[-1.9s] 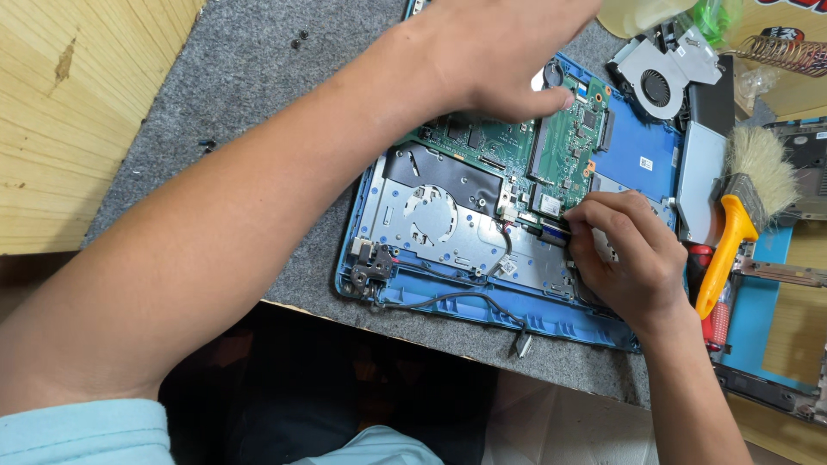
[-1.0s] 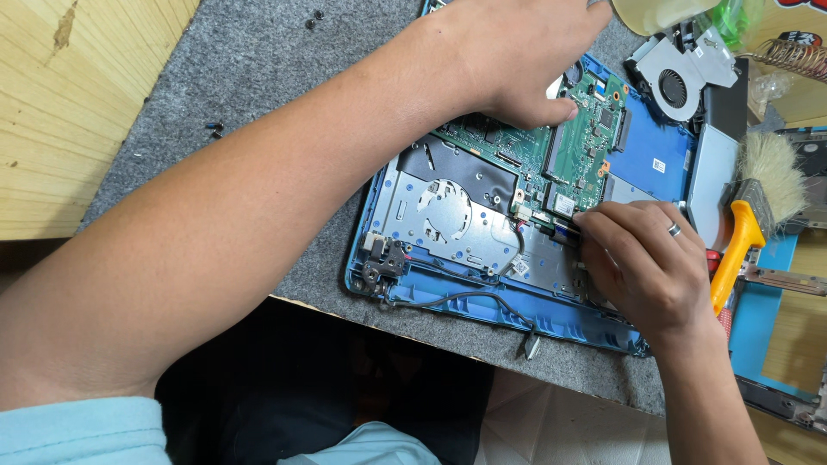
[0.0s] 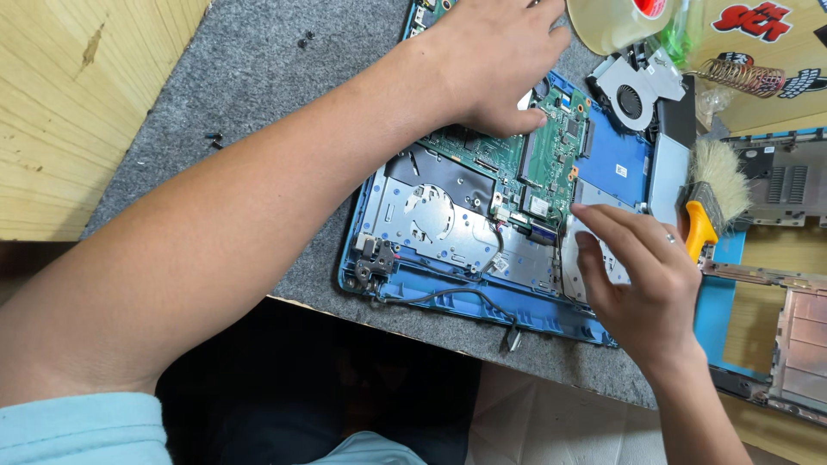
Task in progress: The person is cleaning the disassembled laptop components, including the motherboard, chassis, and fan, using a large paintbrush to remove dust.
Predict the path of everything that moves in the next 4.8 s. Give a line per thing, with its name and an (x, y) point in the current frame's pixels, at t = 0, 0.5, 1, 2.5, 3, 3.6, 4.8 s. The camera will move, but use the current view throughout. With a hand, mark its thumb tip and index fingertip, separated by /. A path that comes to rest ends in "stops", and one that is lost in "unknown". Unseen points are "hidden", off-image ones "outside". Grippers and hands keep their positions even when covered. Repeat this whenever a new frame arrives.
right hand: (586, 229)/(577, 209) (564, 217)/(557, 214) (566, 216)/(556, 215) (577, 223)/(544, 227) (576, 209)/(563, 206) (566, 216)/(564, 220) (561, 219)/(559, 226)

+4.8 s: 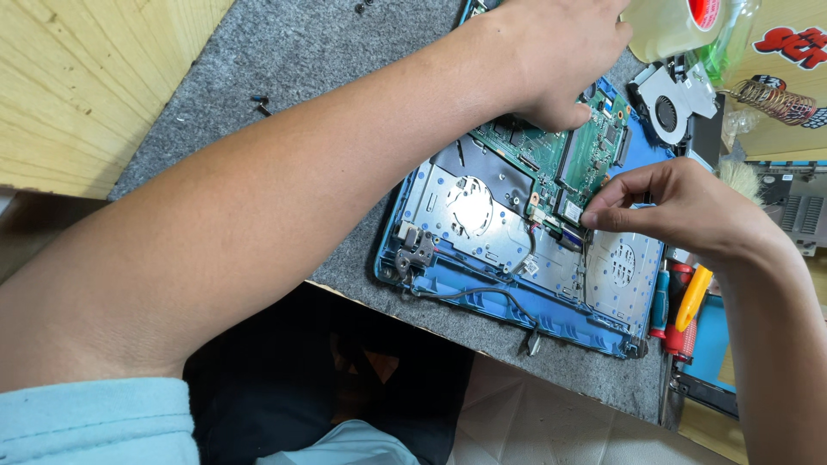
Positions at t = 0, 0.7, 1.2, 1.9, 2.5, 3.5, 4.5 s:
right hand: (588, 218)/(584, 225) (578, 219)/(581, 227) (584, 215)/(585, 224) (581, 206)/(587, 217) (683, 278)/(672, 265) (677, 334)/(674, 319) (616, 348)/(671, 303)

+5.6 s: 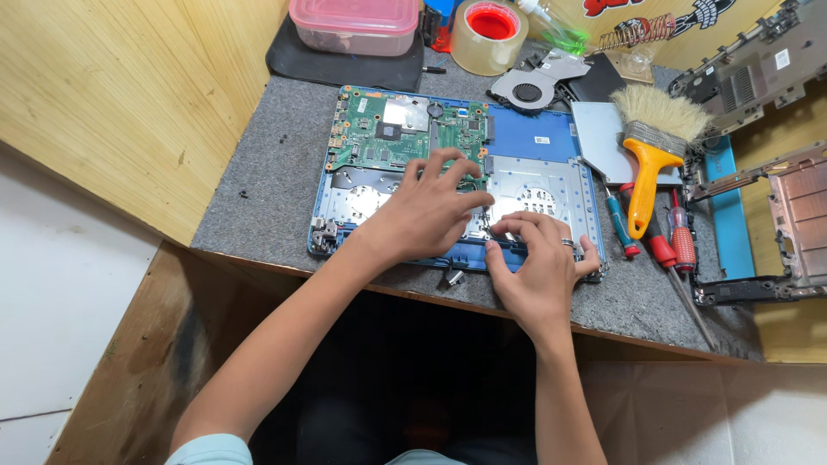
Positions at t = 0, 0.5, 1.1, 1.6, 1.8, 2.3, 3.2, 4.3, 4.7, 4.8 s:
left hand: (459, 219)/(483, 203) (475, 210)/(483, 206) (476, 212)/(478, 212) (462, 220)/(476, 219) (459, 223)/(478, 218) (460, 225)/(475, 221) (413, 157)/(434, 151) (317, 145)/(314, 134) stops
right hand: (489, 244)/(493, 235) (490, 242)/(494, 232) (490, 240)/(493, 233) (488, 241)/(489, 234) (487, 242)/(486, 235) (490, 244)/(481, 232) (493, 244)/(484, 235) (506, 243)/(501, 235) (513, 242)/(505, 233) (513, 240)/(506, 233)

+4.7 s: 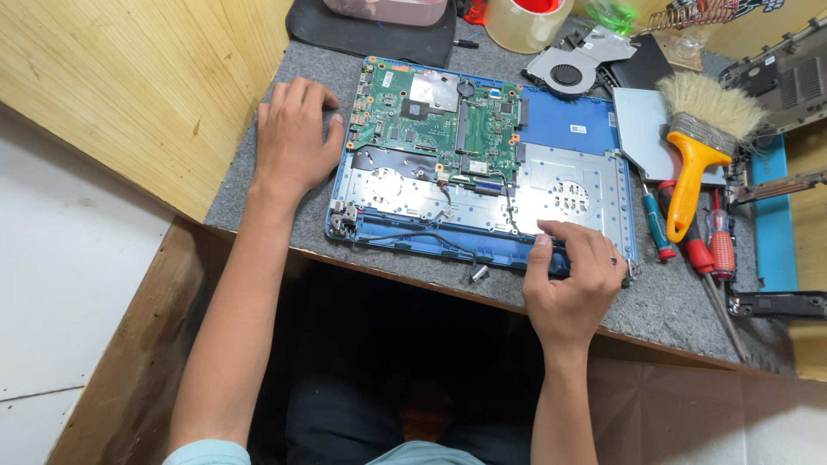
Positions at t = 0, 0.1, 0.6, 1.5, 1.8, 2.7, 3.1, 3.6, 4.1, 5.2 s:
paintbrush with yellow handle: (699, 146) (699, 146) (699, 146) (699, 146) (699, 146) (712, 140) (707, 62) (601, 106) (620, 90) (699, 239)
left hand: (337, 117)/(332, 109) (336, 118)/(331, 109) (335, 116)/(329, 108) (334, 95)/(332, 96) (380, 55)/(380, 56) (373, 69)/(372, 54) (426, 118)/(398, 56) (425, 125)/(399, 60) (422, 120)/(397, 60) (416, 109)/(397, 63)
right hand: (546, 238)/(537, 228) (546, 237)/(538, 228) (543, 236)/(536, 231) (543, 245)/(539, 233) (549, 249)/(546, 236) (672, 205)/(734, 193) (775, 151)/(762, 142) (683, 135)/(678, 140) (703, 133)/(696, 130) (804, 293)/(802, 302)

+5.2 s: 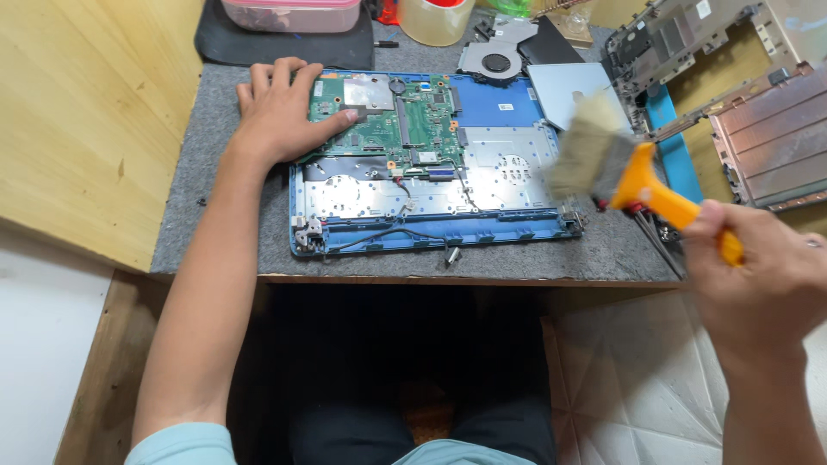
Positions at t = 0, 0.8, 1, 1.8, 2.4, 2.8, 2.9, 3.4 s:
black display cable with silver connector: (398, 230) (354, 245) (352, 247) (372, 188) (377, 199) (376, 205) stops
left hand: (354, 111)/(323, 70) (452, 268)/(445, 265) (454, 247)/(441, 246) (355, 119)/(350, 134) (364, 131)/(358, 131) (357, 139)/(355, 137) stops
right hand: (716, 204)/(716, 212) (660, 233)/(662, 222) (655, 238)/(672, 219) (620, 218)/(638, 193) (381, 142)/(369, 125) (386, 138)/(372, 131) (386, 139)/(373, 132) (385, 149)/(375, 137)

